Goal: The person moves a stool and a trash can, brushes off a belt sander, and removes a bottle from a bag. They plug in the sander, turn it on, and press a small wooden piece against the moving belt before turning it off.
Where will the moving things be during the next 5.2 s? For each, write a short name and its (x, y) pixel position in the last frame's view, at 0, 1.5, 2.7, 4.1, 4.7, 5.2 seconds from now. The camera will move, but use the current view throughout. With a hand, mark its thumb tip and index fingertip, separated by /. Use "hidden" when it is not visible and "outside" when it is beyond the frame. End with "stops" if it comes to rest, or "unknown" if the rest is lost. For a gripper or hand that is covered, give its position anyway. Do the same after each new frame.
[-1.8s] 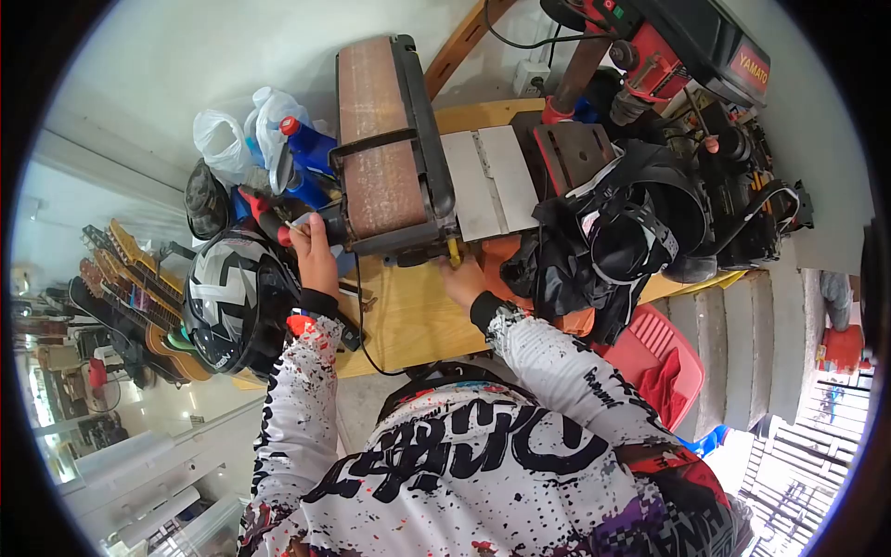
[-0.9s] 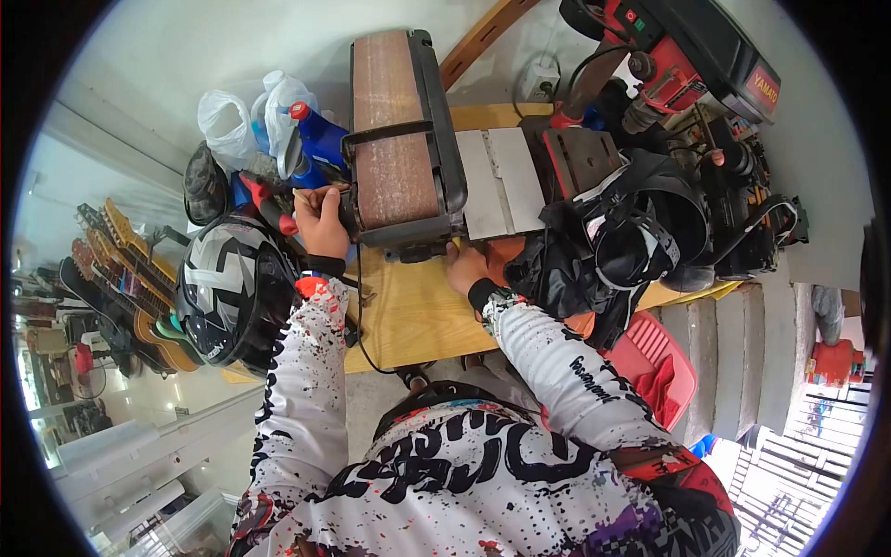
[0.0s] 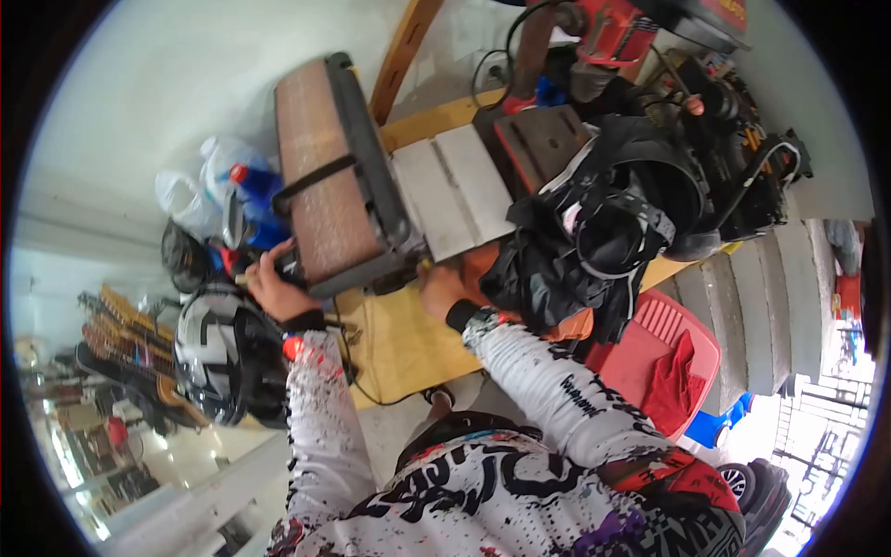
small thin pale wooden strip: hidden (247, 275) (259, 314) (262, 325) stops
left hand: (269, 253)/(276, 240) (265, 255)/(263, 261) (272, 288)/(268, 299) (283, 305)/(284, 309) (280, 307)/(282, 309) (284, 309)/(275, 321)
right hand: (416, 261)/(428, 281) (377, 41)/(373, 63) (330, 59)/(327, 74) (418, 95)/(421, 104) (425, 172)/(419, 178) (415, 170)/(406, 172)

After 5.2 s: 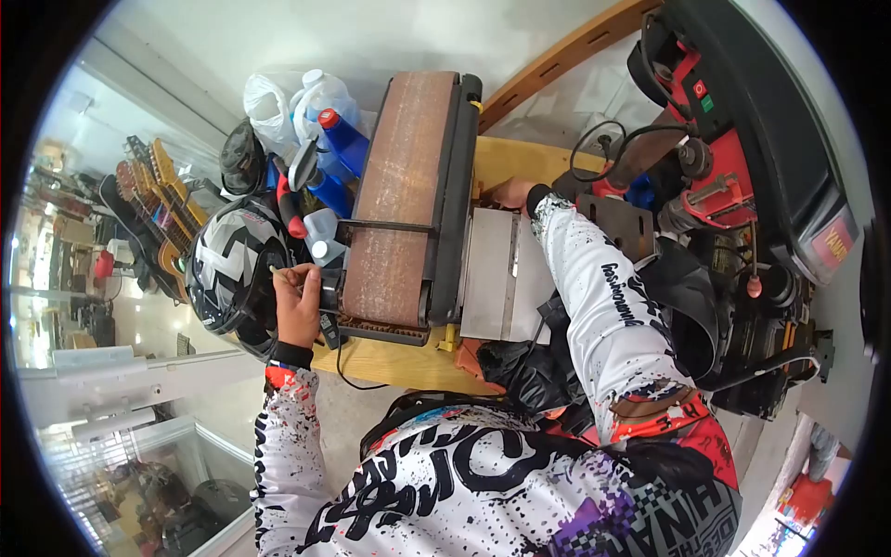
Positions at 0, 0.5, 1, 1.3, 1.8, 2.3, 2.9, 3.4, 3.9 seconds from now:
small thin pale wooden strip: (285, 273) (284, 272) (287, 273) (269, 282) (305, 407) (287, 479) (268, 495) (268, 465) (300, 414)
left hand: (313, 268)/(300, 273) (315, 266)/(301, 265) (320, 267)/(306, 267) (299, 269)/(284, 276) (316, 441)/(301, 423) (274, 489)/(284, 463) (259, 486)/(273, 478) (237, 455)/(256, 439) (271, 397)/(295, 392)
right hand: (488, 195)/(480, 192) (492, 195)/(482, 194) (494, 199)/(483, 199) (507, 189)/(503, 184) (330, 432)/(332, 403) (294, 485)/(302, 473) (288, 515)/(262, 516) (288, 489)/(296, 477) (347, 438)/(347, 420)

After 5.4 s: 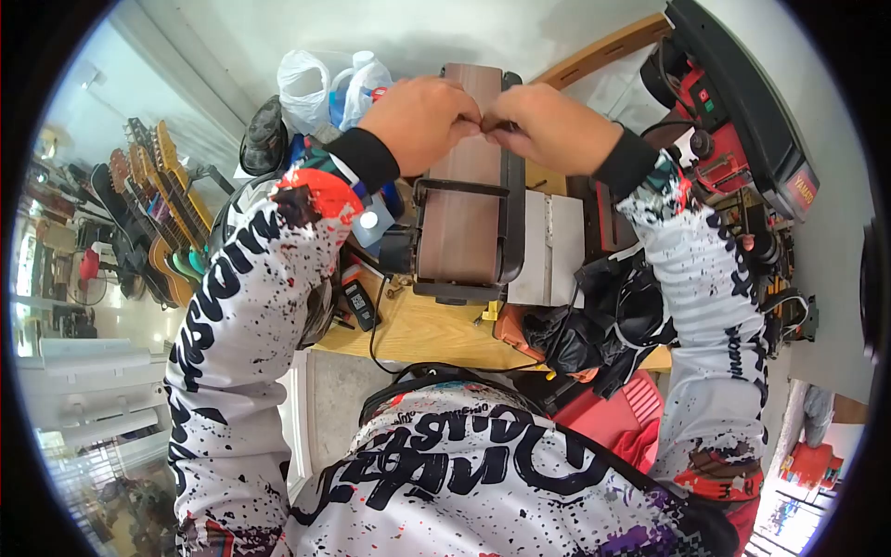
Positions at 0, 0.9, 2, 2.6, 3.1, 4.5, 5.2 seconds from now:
small thin pale wooden strip: hidden (511, 173) (534, 252) (532, 254) hidden hidden hidden
left hand: (471, 122)/(467, 114) (503, 153)/(508, 147) (369, 216)/(366, 176) (363, 244)/(356, 202) (361, 252)/(358, 207) (356, 274)/(344, 222) (332, 322)/(312, 274)
right hand: (496, 133)/(491, 121) (523, 183)/(530, 181) (545, 261)/(542, 251) (536, 266)/(535, 253) (530, 267)/(526, 252) (523, 268)/(522, 250) (521, 270)/(519, 249)

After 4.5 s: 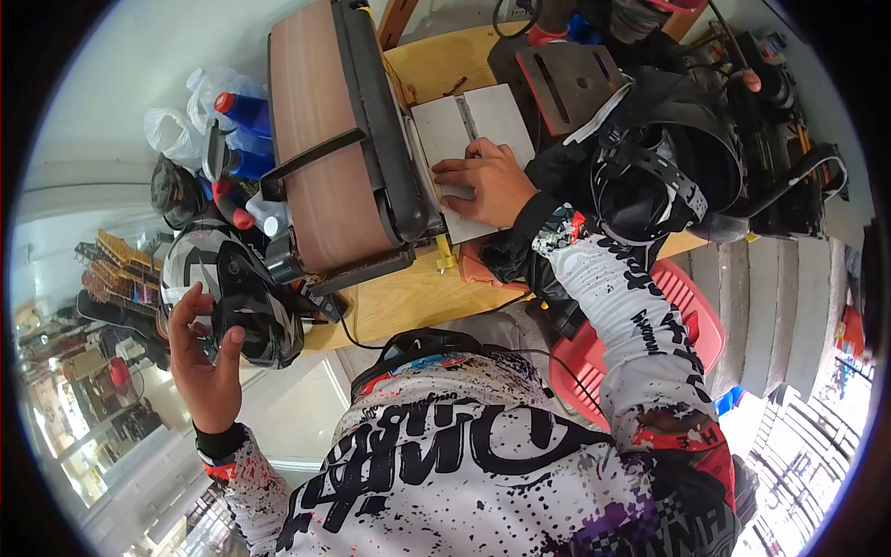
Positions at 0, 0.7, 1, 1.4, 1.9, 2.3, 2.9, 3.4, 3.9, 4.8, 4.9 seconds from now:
left hand: (232, 325)/(197, 284) (244, 372)/(206, 340) (271, 391)/(226, 363) (275, 407)/(229, 382) unknown

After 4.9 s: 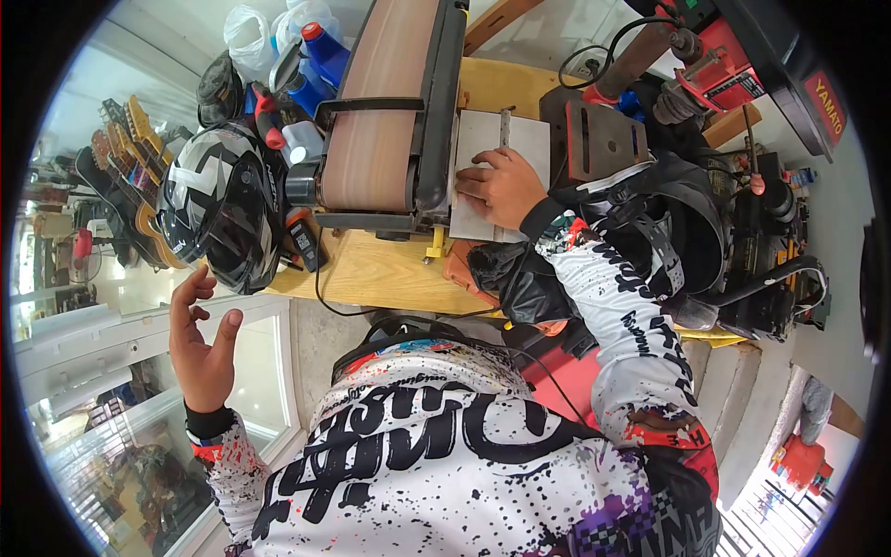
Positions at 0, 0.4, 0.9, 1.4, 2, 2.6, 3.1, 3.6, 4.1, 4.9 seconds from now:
left hand: (236, 307)/(204, 265) (246, 307)/(216, 264) (240, 312)/(209, 271) (234, 322)/(202, 280) (238, 321)/(206, 282) (240, 325)/(207, 284) (238, 328)/(204, 287) (239, 325)/(206, 284) (238, 327)/(204, 287) (236, 333)/(202, 292)
right hand: (469, 192)/(465, 182) (466, 205)/(463, 187) (465, 198)/(465, 178) (465, 203)/(466, 182) (464, 205)/(468, 168) (464, 214)/(469, 175) (463, 218)/(469, 178) (463, 213)/(470, 172) (464, 200)/(472, 161) (462, 215)/(469, 173)

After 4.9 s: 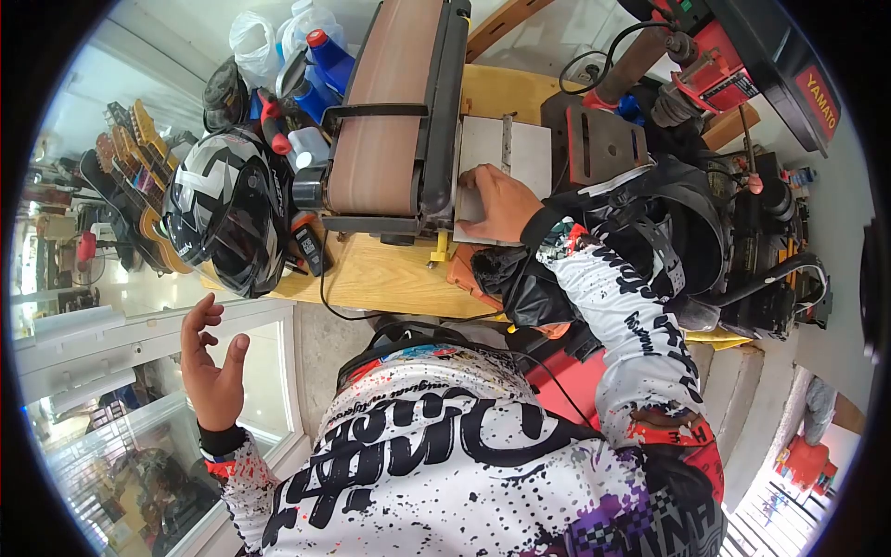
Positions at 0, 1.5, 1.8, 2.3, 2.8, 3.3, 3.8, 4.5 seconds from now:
small thin pale wooden strip: hidden hidden hidden hidden hidden (468, 192) (482, 187) (292, 410)
right hand: (465, 219)/(472, 178) (467, 215)/(469, 190) (468, 217)/(467, 194) (468, 215)/(470, 193) (463, 213)/(469, 190) (475, 207)/(480, 194) (494, 207)/(502, 210) (316, 436)/(319, 432)

